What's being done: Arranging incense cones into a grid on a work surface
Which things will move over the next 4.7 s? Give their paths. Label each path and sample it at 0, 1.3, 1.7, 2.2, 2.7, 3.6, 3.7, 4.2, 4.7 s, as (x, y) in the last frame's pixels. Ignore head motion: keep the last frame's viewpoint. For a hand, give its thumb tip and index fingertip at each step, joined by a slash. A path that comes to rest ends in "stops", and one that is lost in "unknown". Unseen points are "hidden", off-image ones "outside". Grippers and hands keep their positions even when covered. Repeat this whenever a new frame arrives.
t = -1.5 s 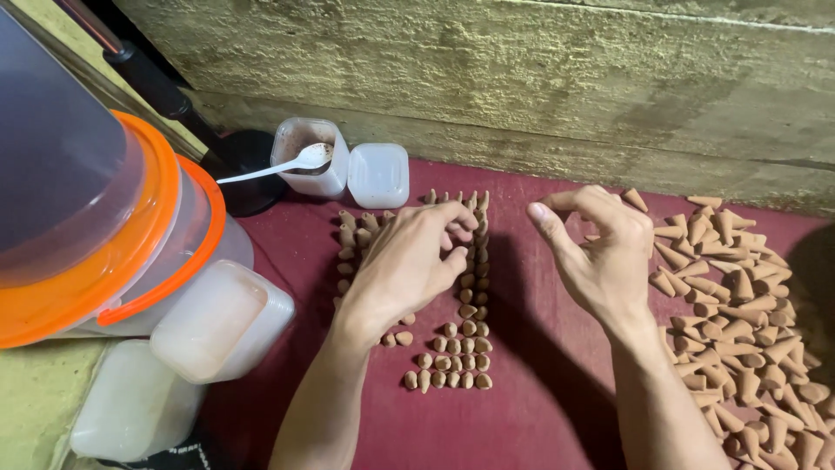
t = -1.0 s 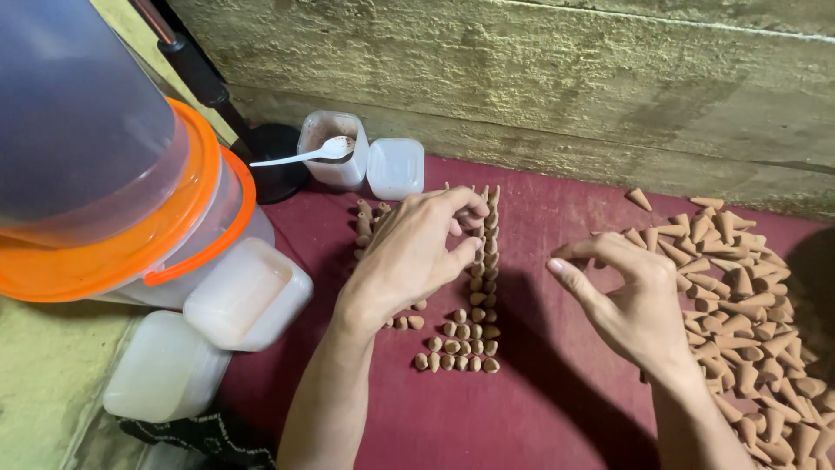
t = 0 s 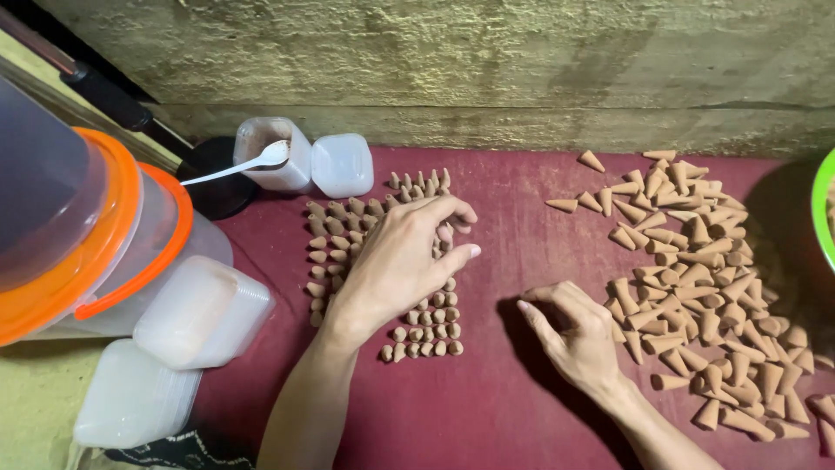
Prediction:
brown incense cone: hidden hidden (609, 290) (606, 275) (523, 311) (475, 346) stops
left hand: (476, 251)/(474, 224) (606, 370)/(615, 331) (605, 372)/(613, 334) (597, 368)/(596, 333) (549, 409)/(548, 387) (516, 422)/(511, 404) stops
right hand: (521, 306)/(525, 301) (612, 306)/(623, 285) (622, 305)/(623, 293) (611, 283)/(608, 268) (527, 322)/(526, 307) (475, 359)/(472, 344) (477, 358)/(476, 344) stops

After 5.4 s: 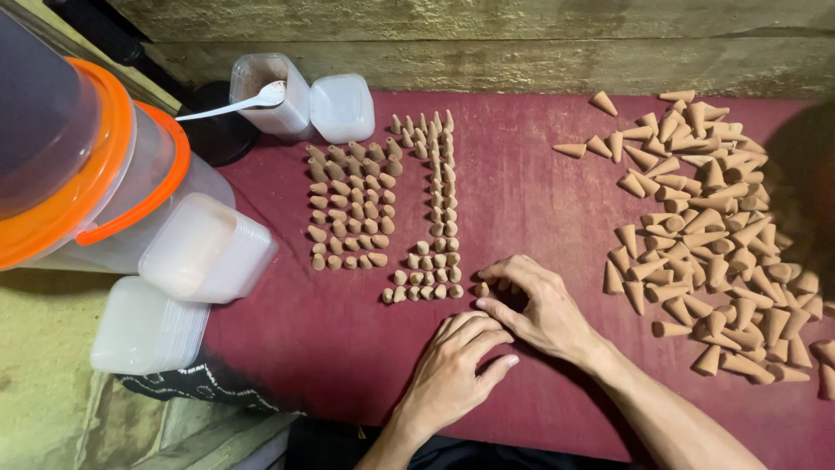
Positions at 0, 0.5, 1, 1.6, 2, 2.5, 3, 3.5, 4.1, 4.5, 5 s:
brown incense cone: hidden hidden hidden hidden hidden (646, 209) (531, 252) (482, 266) stops
left hand: (516, 358)/(512, 339) (547, 358)/(545, 345) (628, 296)/(625, 255) (616, 288)/(618, 258) (616, 293)/(620, 265) (616, 320)/(615, 286) (491, 306)/(480, 293) (483, 300)/(471, 285) (482, 296)/(473, 278) (481, 302)/(467, 285) (482, 304)/(467, 286)
right hand: (477, 303)/(477, 278) (534, 271)/(529, 250) (623, 239)/(625, 224) (613, 243)/(625, 238) (617, 234)/(630, 233) (649, 206)/(645, 202) (527, 259)/(526, 246) (483, 274)/(478, 256) (481, 276)/(472, 263) (484, 277)/(472, 254) (500, 277)/(482, 254)

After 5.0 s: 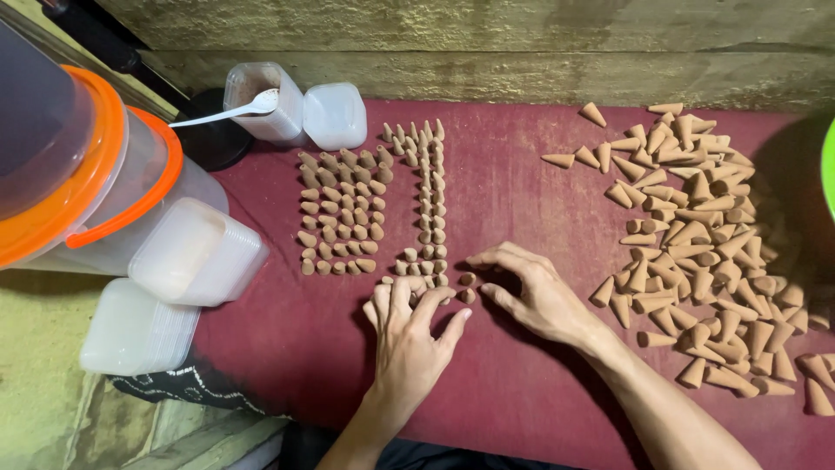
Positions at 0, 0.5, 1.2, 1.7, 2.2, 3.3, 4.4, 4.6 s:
brown incense cone: (467, 295) (465, 295) (278, 321) (270, 304) (273, 305) (273, 315) stops
brown incense cone: (467, 278) (463, 280) (314, 338) (274, 292) (281, 294) (283, 299) stops
left hand: (467, 313)/(452, 294) (468, 301)/(457, 293) (274, 325)/(263, 315) (261, 309)/(255, 300) (267, 307)/(257, 297) (270, 316)/(256, 310) (274, 317)/(256, 309) (272, 318)/(250, 308)
right hand: (485, 286)/(467, 262) (464, 293)/(460, 280) (313, 352)/(307, 333) (272, 300)/(267, 285) (282, 302)/(276, 289) (281, 309)/(277, 296) (287, 311)/(283, 281) (288, 315)/(279, 280)

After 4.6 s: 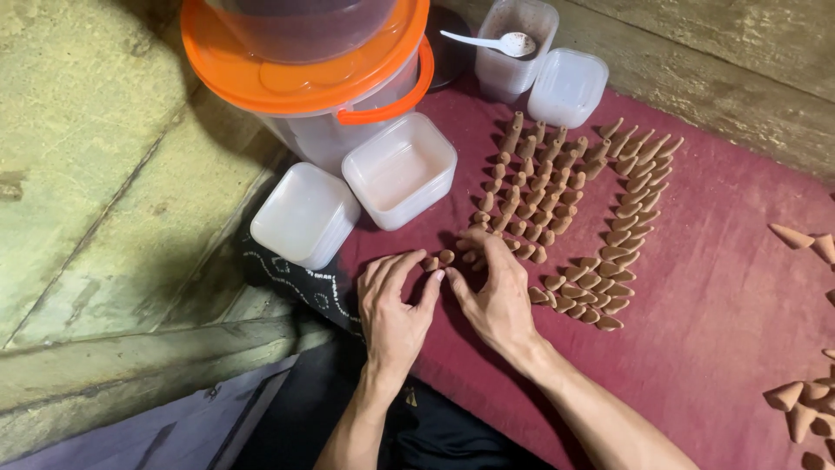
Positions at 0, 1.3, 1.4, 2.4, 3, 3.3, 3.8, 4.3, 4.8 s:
brown incense cone: hidden (798, 393) (789, 392) (792, 428) (491, 328) (437, 288) stops
brown incense cone: hidden hidden hidden outside (543, 351) (465, 288) (457, 270) stops
left hand: (438, 271)/(424, 252) outside outside outside (502, 336)/(496, 328) (438, 293)/(433, 287) (441, 281)/(434, 276) (446, 285)/(432, 272) (534, 324)/(519, 324)
right hand: (448, 273)/(457, 236) outside outside outside (546, 365)/(547, 353) (462, 298)/(467, 284) (458, 280)/(461, 263) (460, 285)/(473, 261) (575, 372)/(583, 348)

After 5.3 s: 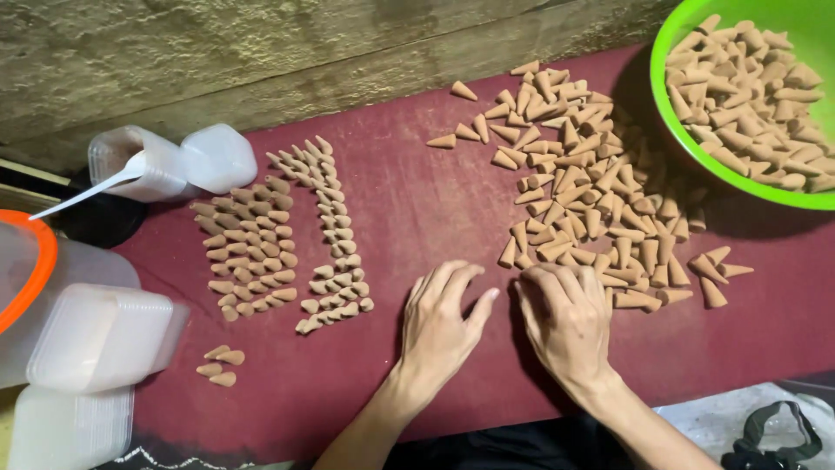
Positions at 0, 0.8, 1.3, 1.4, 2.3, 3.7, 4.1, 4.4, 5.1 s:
brown incense cone: (524, 261) (497, 265) (430, 309) (416, 318) (284, 404) (227, 389) stops
brown incense cone: (548, 275) (524, 265) (480, 331) (474, 333) (320, 377) (240, 363) stops
left hand: (492, 291)/(481, 270) (496, 272)/(498, 258) (419, 356)/(424, 327) (411, 355)/(413, 323) (278, 416)/(268, 403) (216, 392)/(199, 392) (234, 402)/(180, 413) (276, 399)/(245, 410) (561, 304)/(553, 282)
right hand: (517, 283)/(528, 270) (528, 280)/(524, 263) (463, 342)/(458, 322) (457, 341)/(451, 325) (308, 393)/(303, 378) (232, 380)/(229, 360) (241, 381)/(225, 353) (295, 378)/(287, 349) (569, 298)/(585, 284)

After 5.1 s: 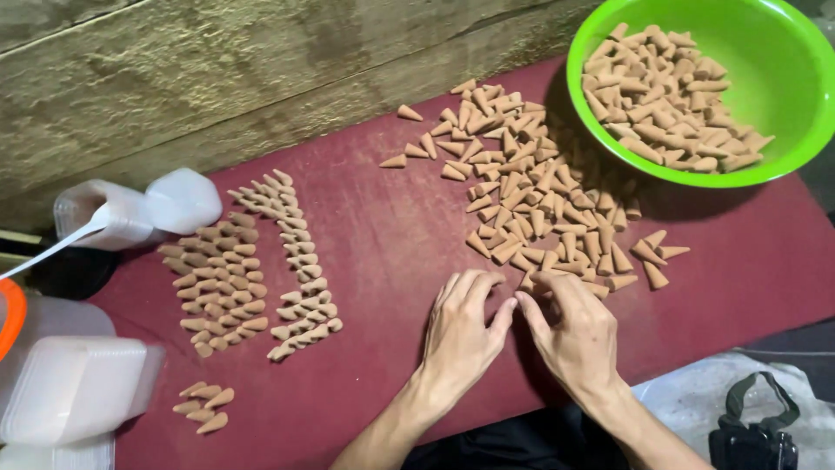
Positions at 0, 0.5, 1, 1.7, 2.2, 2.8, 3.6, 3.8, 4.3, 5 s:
brown incense cone: hidden (506, 255) (479, 284) (259, 431) (211, 443) (218, 435) (223, 427) (223, 427) hidden hidden
brown incense cone: (527, 281) (522, 288) (510, 295) (290, 386) (220, 409) (225, 408) (231, 401) (231, 401) (231, 401) hidden
left hand: (512, 301)/(503, 281) (508, 264)/(499, 254) (475, 297)/(480, 279) (252, 432)/(245, 435) (204, 444)/(193, 451) (212, 438)/(200, 442) (228, 438)/(204, 458) (276, 416)/(263, 433) (489, 314)/(482, 297) (519, 268)/(513, 255)
right hand: (521, 295)/(534, 280) (518, 292)/(532, 268) (500, 299)/(512, 290) (285, 400)/(283, 384) (220, 421)/(211, 408) (224, 422)/(214, 412) (259, 435)/(260, 400) (330, 398)/(332, 373) (536, 307)/(545, 298) (544, 287)/(549, 281)

